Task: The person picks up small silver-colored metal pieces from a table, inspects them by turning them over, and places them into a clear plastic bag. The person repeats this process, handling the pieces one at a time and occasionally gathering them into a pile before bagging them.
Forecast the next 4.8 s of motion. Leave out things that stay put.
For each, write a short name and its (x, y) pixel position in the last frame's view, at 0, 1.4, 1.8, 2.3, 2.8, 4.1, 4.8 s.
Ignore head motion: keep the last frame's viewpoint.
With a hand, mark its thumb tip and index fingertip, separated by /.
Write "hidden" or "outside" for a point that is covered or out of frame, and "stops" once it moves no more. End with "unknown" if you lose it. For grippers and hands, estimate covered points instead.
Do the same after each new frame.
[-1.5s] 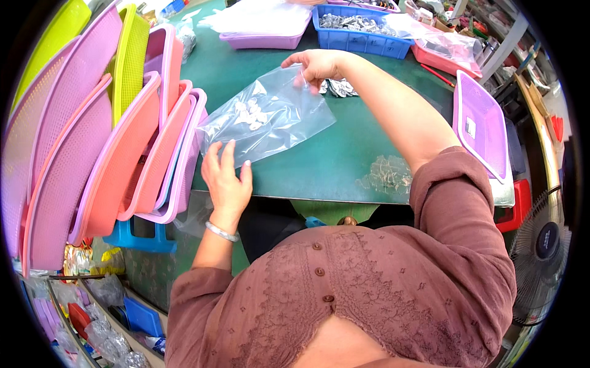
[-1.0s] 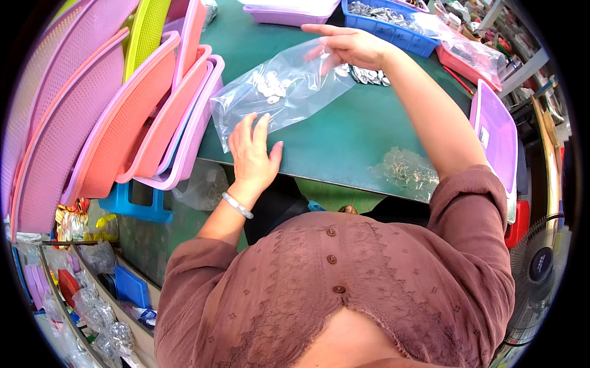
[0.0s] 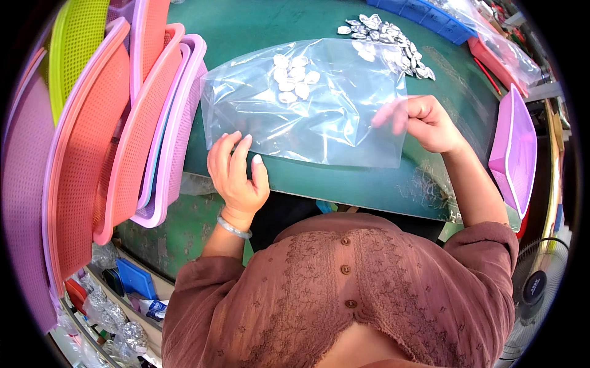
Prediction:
clear plastic bag: (304, 103) (304, 105) (306, 106) (305, 105) (306, 102) hidden (313, 93)
right hand: (407, 128)/(399, 135) (308, 81)/(295, 66) (334, 72)/(316, 57) (326, 76)/(305, 59) (340, 79)/(322, 58) (433, 151)/(463, 123) (391, 65)/(383, 47)

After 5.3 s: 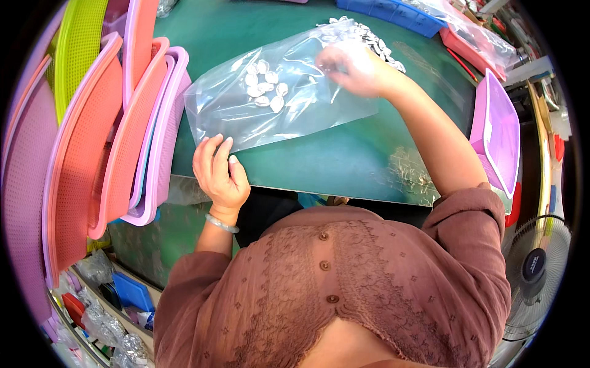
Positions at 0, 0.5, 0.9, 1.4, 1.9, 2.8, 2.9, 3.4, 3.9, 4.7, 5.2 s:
clear plastic bag: (279, 87) (274, 91) (278, 98) (281, 97) (283, 94) (248, 44) (253, 43) (275, 62) (249, 65) (264, 68) (264, 68)
pile of silver metal pieces: (364, 39) (364, 39) (364, 39) (364, 39) (356, 51) (360, 84) (359, 83) (378, 117) (367, 111) (376, 112) (376, 112)
oval silver metal piece: hidden hidden hidden hidden hidden hidden hidden hidden hidden (329, 84) (360, 104)
oval silver metal piece: hidden hidden hidden hidden hidden hidden hidden hidden (314, 128) (318, 131) (345, 111)
left hand: (231, 160)/(229, 140) (231, 160)/(230, 141) (232, 161)/(231, 142) (233, 161)/(229, 142) (251, 157)/(242, 131) (238, 66)/(230, 56) (242, 65)/(233, 52) (315, 100)/(333, 87) (298, 76)/(313, 61) (312, 126)/(327, 118) (354, 118)/(355, 119)
right hand: (333, 74)/(324, 67) (309, 87)/(300, 82) (287, 117)/(265, 94) (274, 113)/(256, 95) (321, 32)/(321, 10) (338, 37)/(338, 16) (332, 37)/(330, 18) (347, 106)/(330, 84) (373, 81)/(368, 64) (335, 85)/(325, 74) (367, 103)/(362, 93)

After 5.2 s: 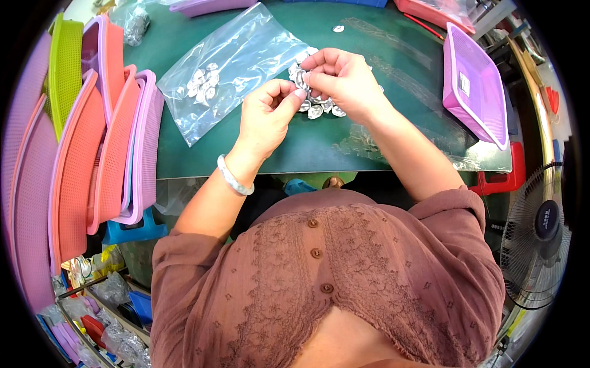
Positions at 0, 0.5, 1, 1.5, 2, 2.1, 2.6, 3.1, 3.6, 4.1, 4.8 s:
oval silver metal piece: (302, 80) (314, 84) (306, 86) hidden hidden hidden hidden hidden hidden hidden hidden
handful of silver metal pieces: hidden hidden hidden (269, 114) (271, 118) (270, 122) (272, 168) (264, 142) (266, 132) (255, 141) (269, 139)
left hand: (299, 94)/(302, 95) (302, 84)/(305, 89) (288, 85)/(290, 89) (260, 116)/(258, 104) (270, 124)/(268, 114) (268, 128)/(267, 118) (269, 179)/(272, 160) (261, 136)/(266, 133) (246, 130)/(262, 122) (250, 128)/(263, 123) (256, 129)/(273, 122)
right hand: (307, 76)/(304, 69) (321, 85)/(311, 80) (317, 84)/(309, 79) outside (325, 101)/(316, 93) (328, 107)/(319, 99) (326, 133)/(318, 127) (323, 135)/(317, 129) (298, 133)/(289, 115) (288, 126)/(273, 107) (299, 112)/(287, 92)

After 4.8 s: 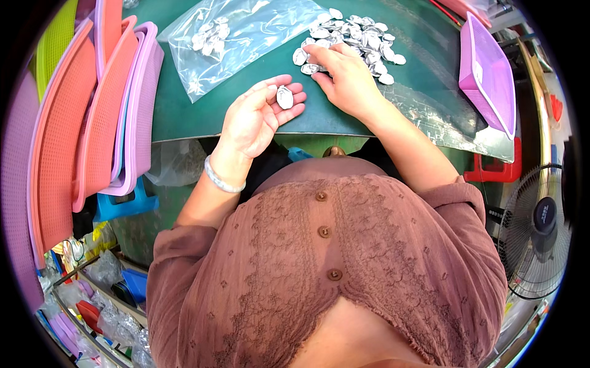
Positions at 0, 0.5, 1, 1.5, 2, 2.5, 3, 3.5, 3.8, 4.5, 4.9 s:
handful of silver metal pieces: (285, 97) (286, 109) (284, 105) (278, 111) (289, 111) (290, 112) (304, 110) (305, 112) (311, 108) (310, 104) (307, 101)
oval silver metal piece: (310, 68) (292, 98) (288, 92) hidden hidden hidden hidden hidden hidden hidden hidden
oval silver metal piece: (300, 57) (300, 57) (305, 73) (319, 96) hidden hidden hidden hidden hidden hidden hidden
oval silver metal piece: hidden hidden hidden hidden hidden hidden hidden (340, 73) (330, 79) (321, 89) (320, 87)
left hand: (272, 85)/(289, 80) (279, 86)/(296, 86) (272, 84)/(293, 81) (279, 91)/(286, 87) (281, 87)/(298, 87) (290, 88)/(302, 87) (303, 88)/(315, 89) (309, 91)/(317, 87) (315, 83)/(320, 84) (312, 80)/(318, 83) (303, 73)/(321, 78)
right hand: (319, 72)/(309, 49) (312, 94)/(297, 78) (317, 81)/(300, 63) (325, 108)/(321, 71) (317, 109)/(316, 69) (349, 76)/(343, 52) (342, 72)/(336, 47) (344, 67)/(342, 44) (336, 73)/(332, 48) (358, 92)/(349, 63) (348, 88)/(344, 60)

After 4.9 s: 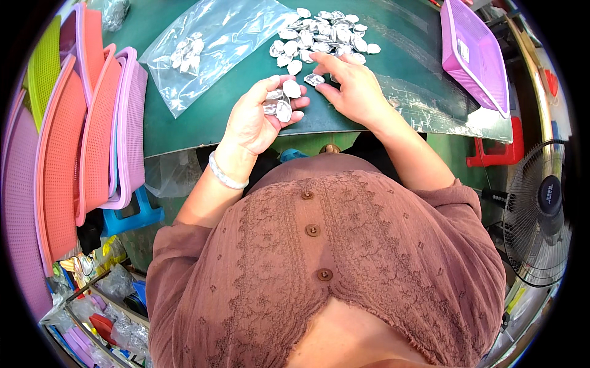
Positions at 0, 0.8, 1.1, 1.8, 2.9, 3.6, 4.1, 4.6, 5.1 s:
handful of silver metal pieces: (280, 104) (280, 105) (282, 103) (294, 106) (314, 106) (316, 102) (314, 103) (311, 102) (297, 102)
oval silver metal piece: hidden (336, 74) (336, 74) (312, 93) hidden hidden hidden hidden hidden
oval silver metal piece: hidden hidden hidden hidden (343, 81) (327, 85) (324, 87) hidden hidden
left hand: (273, 77)/(292, 79) (290, 92)/(293, 83) (292, 93)/(294, 84) (294, 80)/(308, 83) (328, 78)/(334, 80) (322, 76)/(332, 79) (317, 78)/(327, 75) (313, 78)/(321, 76) (303, 83)/(305, 77)
right hand: (322, 85)/(314, 58) (348, 78)/(341, 47) (345, 82)/(337, 52) (316, 100)/(306, 62) (353, 79)/(350, 54) (350, 75)/(342, 47) (350, 72)/(343, 50) (338, 74)/(330, 54) (307, 26)/(298, 7)

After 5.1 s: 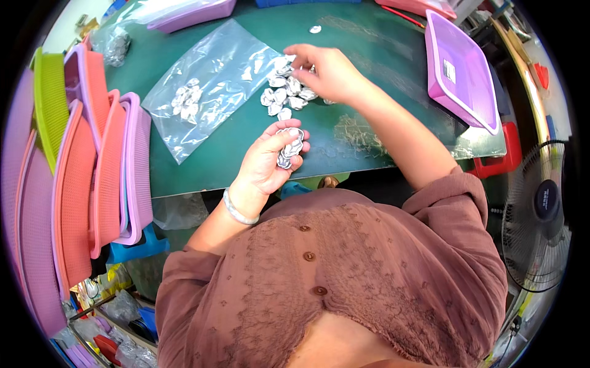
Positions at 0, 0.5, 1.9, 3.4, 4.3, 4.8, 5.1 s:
clear plastic bag: (210, 87) (210, 84) (212, 77) (194, 140) (174, 76) (203, 80) (203, 80)
pile of silver metal pieces: (290, 89) (290, 89) (290, 89) (290, 89) (290, 89) (305, 96) (314, 98)
handful of silver metal pieces: (289, 149) (221, 140) (201, 135) hidden hidden hidden hidden
left hand: (293, 131)/(294, 123) (224, 124)/(220, 116) (201, 122)/(201, 115) (212, 74)/(216, 72) (180, 22)/(163, 34) (277, 119)/(278, 92) (275, 134)/(281, 119)
right hand: (294, 73)/(286, 52) (263, 51)/(260, 41) (241, 39)/(246, 38) (202, 120)/(202, 121) (229, 21)/(225, 5) (312, 114)/(293, 89) (325, 124)/(313, 109)

